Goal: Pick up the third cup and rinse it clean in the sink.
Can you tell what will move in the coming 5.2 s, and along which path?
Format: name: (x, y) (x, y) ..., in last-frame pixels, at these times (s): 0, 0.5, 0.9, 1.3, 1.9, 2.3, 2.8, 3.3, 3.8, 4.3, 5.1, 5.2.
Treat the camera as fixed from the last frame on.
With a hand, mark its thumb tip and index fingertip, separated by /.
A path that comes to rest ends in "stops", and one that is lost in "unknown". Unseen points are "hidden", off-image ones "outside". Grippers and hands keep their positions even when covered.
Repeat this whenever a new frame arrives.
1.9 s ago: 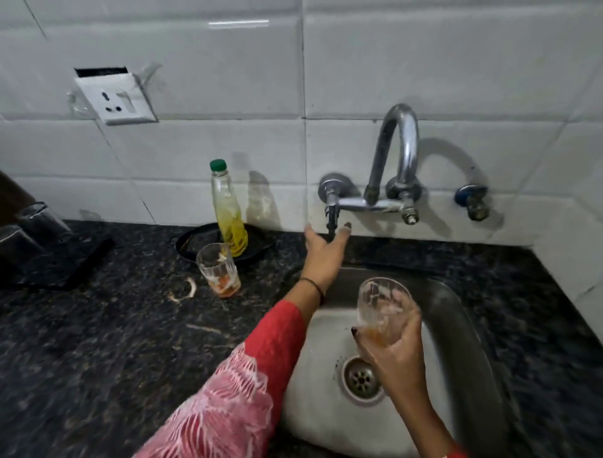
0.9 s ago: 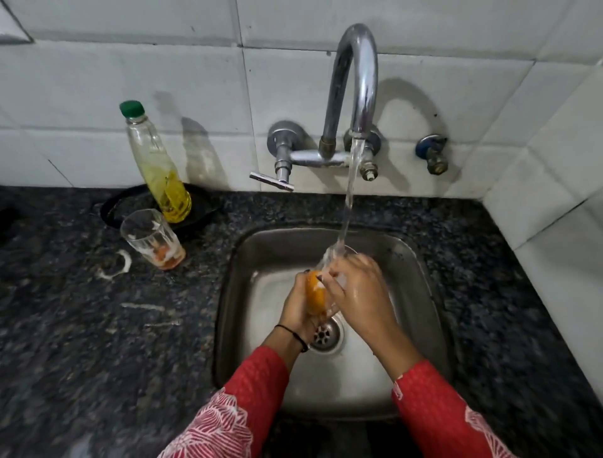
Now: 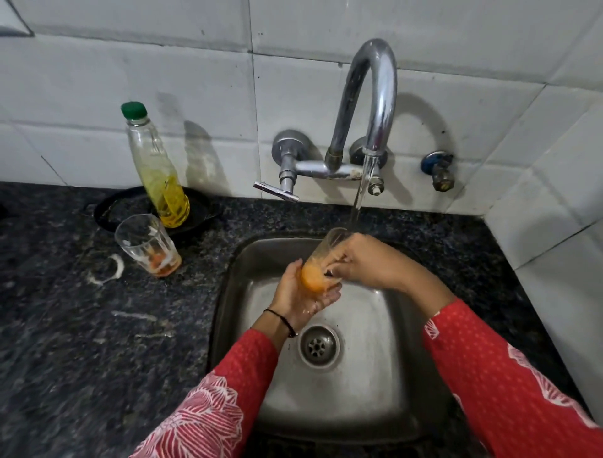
ribbed clear drinking glass: (323, 262) (320, 264) (321, 276) (320, 268) (320, 274) (319, 270) (319, 271) (317, 268) (320, 265) (325, 265) (320, 273) (326, 272)
left hand: (303, 260)/(331, 265) (303, 257)/(324, 270) (301, 250)/(321, 266) (314, 251)/(318, 261) (312, 243)/(312, 261) (314, 257)/(313, 264) (315, 251)/(313, 263) (314, 250)/(322, 262) (317, 246)/(317, 256) (319, 244)/(317, 257) (315, 240)/(309, 258) (309, 247)/(319, 261)
right hand: (331, 269)/(334, 277) (327, 273)/(318, 271) (314, 301)/(300, 280) (306, 276)/(296, 269) (311, 276)/(301, 272) (307, 280)/(297, 272) (304, 282)/(292, 269) (303, 282)/(292, 272) (304, 277)/(293, 261) (309, 270)/(298, 267) (317, 284)/(310, 286) (318, 285)/(308, 278)

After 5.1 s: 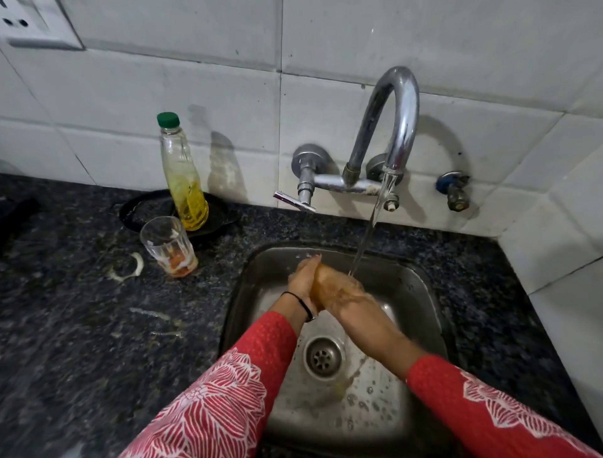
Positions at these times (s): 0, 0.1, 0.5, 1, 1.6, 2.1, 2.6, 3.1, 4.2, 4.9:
ribbed clear drinking glass: (332, 284) (337, 283) (333, 285) (347, 279) (331, 286) (337, 284) (349, 286) (348, 297) (330, 310) (354, 271)
left hand: (328, 251)/(320, 268) (322, 257)/(330, 272) (317, 253)/(330, 274) (316, 253)/(331, 267) (331, 266)/(354, 276) (346, 298)/(347, 276) (362, 293)/(358, 274) (365, 308)/(350, 286) (318, 293)/(331, 290) (299, 203)/(286, 195)
right hand: (329, 295)/(321, 297) (329, 296)/(320, 288) (328, 303)/(316, 287) (358, 289)/(351, 278) (365, 258)/(362, 271) (338, 232)/(344, 255) (348, 237)/(352, 258) (346, 255)/(346, 275) (355, 287)/(354, 302) (338, 250)/(363, 228)

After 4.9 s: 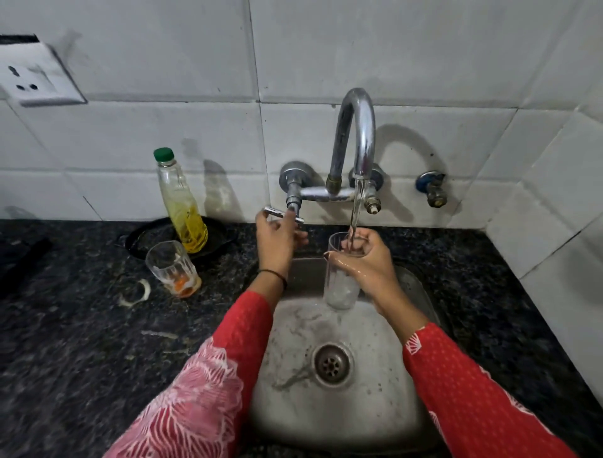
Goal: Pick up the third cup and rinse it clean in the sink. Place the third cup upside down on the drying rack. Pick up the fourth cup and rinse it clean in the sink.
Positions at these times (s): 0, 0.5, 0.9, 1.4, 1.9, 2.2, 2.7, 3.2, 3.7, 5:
ribbed clear drinking glass: (344, 271) (336, 289) (311, 391) (292, 360) (127, 261) outside (14, 222) outside outside outside
clear drinking glass: (173, 269) (173, 269) (173, 269) (173, 269) (173, 269) (173, 269) (173, 269) (173, 269) (173, 269) (336, 291)
left hand: (288, 216)/(276, 210) (301, 238)/(283, 199) (293, 407)/(298, 355) (289, 392)/(278, 348) (67, 298)/(52, 228) outside outside outside (33, 240)/(37, 229) (287, 227)/(304, 248)
right hand: (327, 254)/(349, 232) (324, 260)/(342, 250) (318, 350)/(306, 374) (321, 361)/(320, 350) (94, 271)/(106, 229) outside outside outside/(5, 211) (103, 263)/(148, 231) (325, 295)/(352, 258)

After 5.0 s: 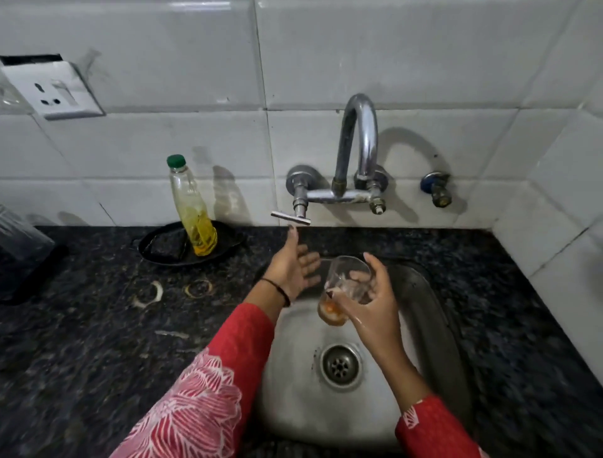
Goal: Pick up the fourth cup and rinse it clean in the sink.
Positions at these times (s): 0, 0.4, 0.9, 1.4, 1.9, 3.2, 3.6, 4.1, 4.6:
left hand: (294, 228)/(311, 249) (325, 286)/(347, 294) (329, 278)/(340, 295) (329, 258)/(342, 278) (338, 260)/(343, 274) (326, 270)/(350, 279) (328, 269)/(357, 285) (326, 265)/(352, 278) (327, 260)/(334, 279)
right hand: (332, 294)/(358, 257) (337, 294)/(339, 288) (343, 319)/(328, 306) (339, 307)/(328, 297) (339, 305)/(332, 297) (334, 293)/(325, 287) (338, 294)/(330, 292) (343, 295)/(335, 291) (353, 313)/(343, 305)

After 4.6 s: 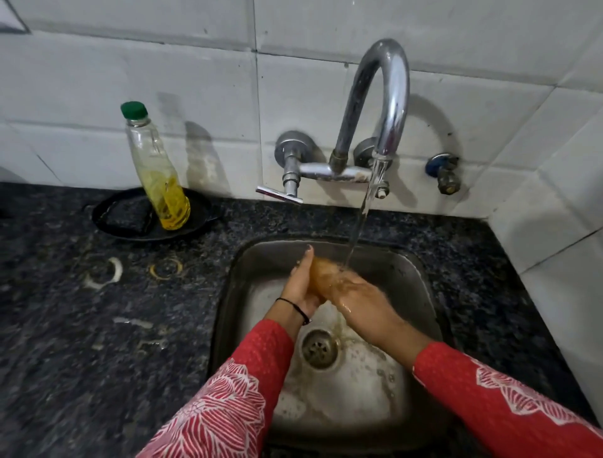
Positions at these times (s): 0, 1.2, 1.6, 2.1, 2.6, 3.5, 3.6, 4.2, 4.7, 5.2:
clear drinking glass: (330, 278) (324, 280) (341, 290) (324, 295) (331, 295) (329, 291) (337, 291) (341, 276) (335, 276) (290, 349)
chrome tap handle: (280, 195) (280, 195) (280, 195) (280, 195) (280, 195) (280, 195) (280, 195) (280, 195) (293, 178) (294, 191)
left hand: (316, 244)/(321, 263) (298, 266)/(330, 278) (337, 260)/(341, 258) (329, 300)/(339, 303) (353, 296)/(341, 282) (346, 301)/(334, 275) (338, 281)/(347, 280) (292, 232)/(285, 213) (298, 180)/(290, 180) (300, 382)/(275, 326)
right hand: (341, 305)/(331, 296) (340, 296)/(325, 287) (359, 296)/(345, 289) (335, 252)/(332, 267) (328, 240)/(331, 267) (328, 258)/(333, 273) (334, 249)/(330, 258) (323, 269)/(340, 235) (319, 263)/(340, 228) (305, 313)/(294, 324)

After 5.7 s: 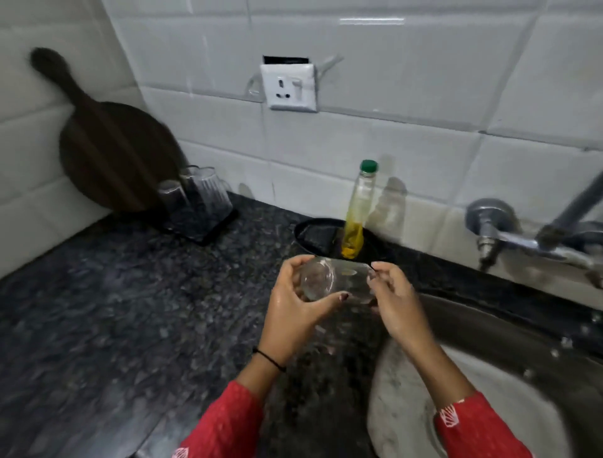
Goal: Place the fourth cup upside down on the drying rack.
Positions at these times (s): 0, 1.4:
clear drinking glass: (336, 280) (190, 206)
left hand: (344, 297)/(316, 261) (181, 227)/(181, 210)
right hand: (369, 276)/(367, 266) (189, 217)/(201, 201)

